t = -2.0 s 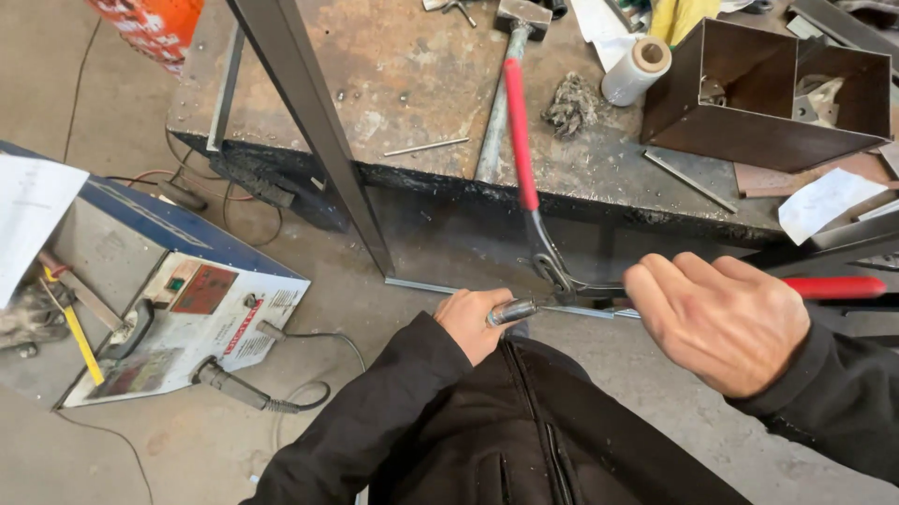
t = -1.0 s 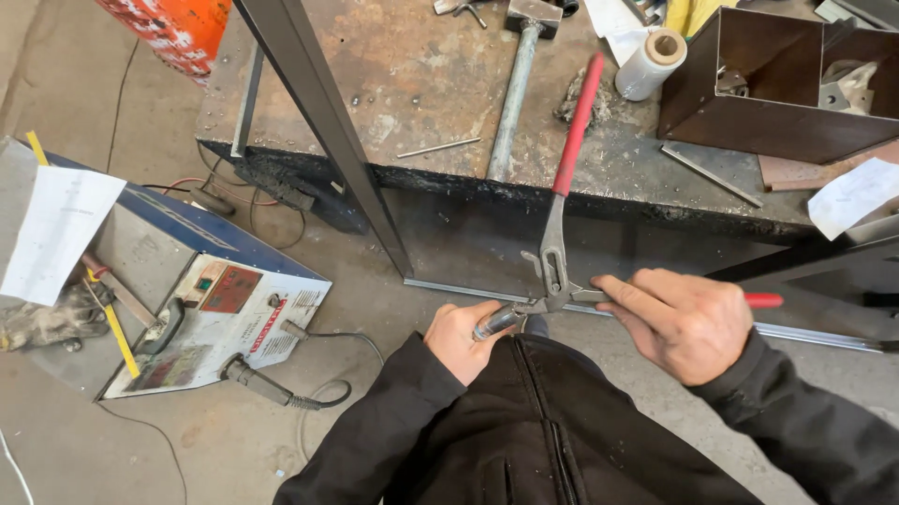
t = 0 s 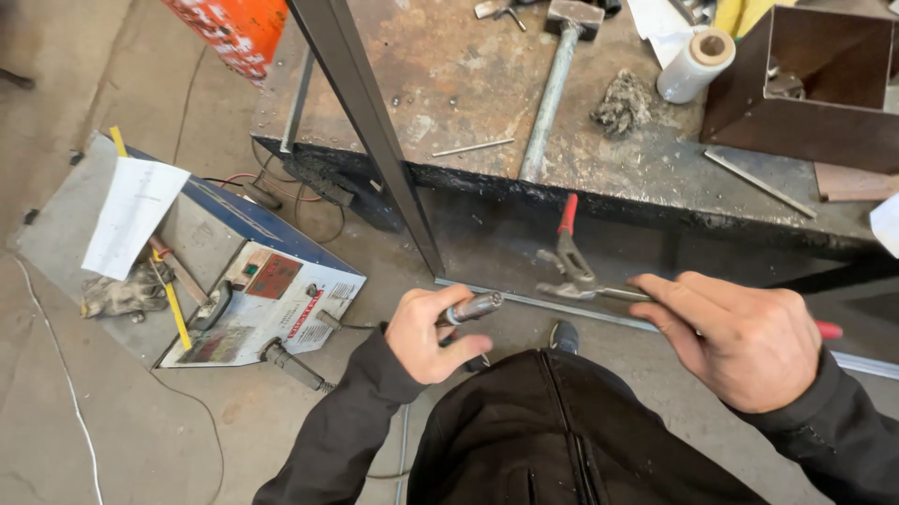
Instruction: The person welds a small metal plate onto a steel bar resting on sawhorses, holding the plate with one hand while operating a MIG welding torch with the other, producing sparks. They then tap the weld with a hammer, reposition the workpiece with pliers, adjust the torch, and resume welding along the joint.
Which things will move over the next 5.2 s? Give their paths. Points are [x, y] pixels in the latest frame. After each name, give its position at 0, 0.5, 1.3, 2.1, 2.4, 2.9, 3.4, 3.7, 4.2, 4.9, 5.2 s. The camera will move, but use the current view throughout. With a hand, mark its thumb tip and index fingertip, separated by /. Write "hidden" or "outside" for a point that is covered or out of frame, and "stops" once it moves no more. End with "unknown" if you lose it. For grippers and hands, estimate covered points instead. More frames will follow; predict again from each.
red-handled pliers: [590, 283] [645, 229] [568, 245] [562, 243] [591, 254] [697, 292] hidden hidden hidden hidden hidden
MIG welding torch with blue handle: [461, 311] [410, 263] outside outside outside outside outside outside outside outside outside
left hand: [488, 345]/[468, 323] [416, 268]/[398, 272] [294, 475]/outside outside outside [436, 496]/outside outside outside outside outside outside
right hand: [647, 308]/[649, 275] [672, 260]/[678, 247] [617, 221]/[608, 217] [600, 198]/[591, 194] unknown

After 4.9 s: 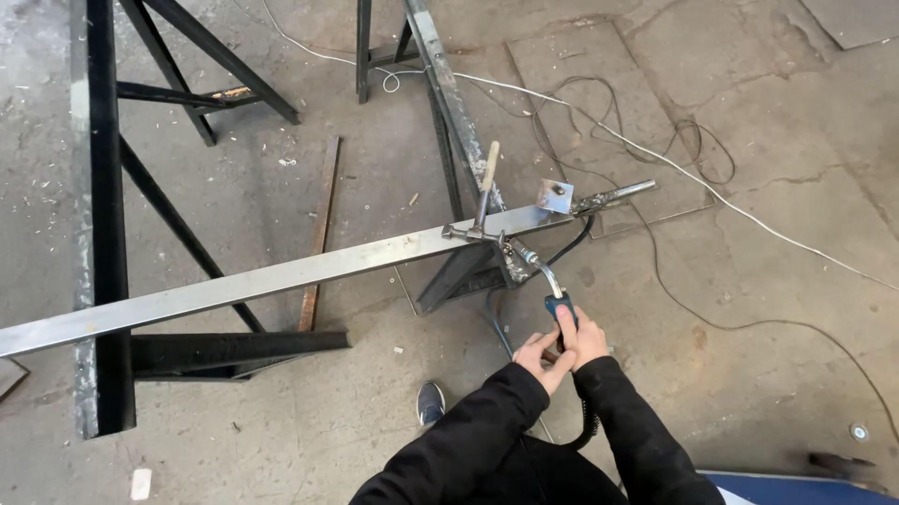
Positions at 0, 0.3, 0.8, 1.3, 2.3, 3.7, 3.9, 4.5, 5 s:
MIG welding torch with blue handle: [559, 306] [560, 304] [573, 299] [570, 295] [573, 297] [567, 309] [569, 309] [587, 316] [622, 323]
left hand: [574, 358]/[559, 331] [583, 364]/[563, 325] [600, 372]/[585, 325] [599, 361]/[585, 323] [598, 363]/[586, 324] [580, 369]/[574, 336] [578, 367]/[573, 337] [588, 376]/[586, 343] [609, 387]/[617, 351]
right hand: [555, 305]/[559, 327] [563, 301]/[558, 326] [585, 295]/[572, 319] [577, 296]/[578, 302] [579, 298]/[574, 306] [572, 313]/[568, 311] [572, 313]/[567, 314] [603, 318]/[576, 319] [646, 317]/[601, 321]

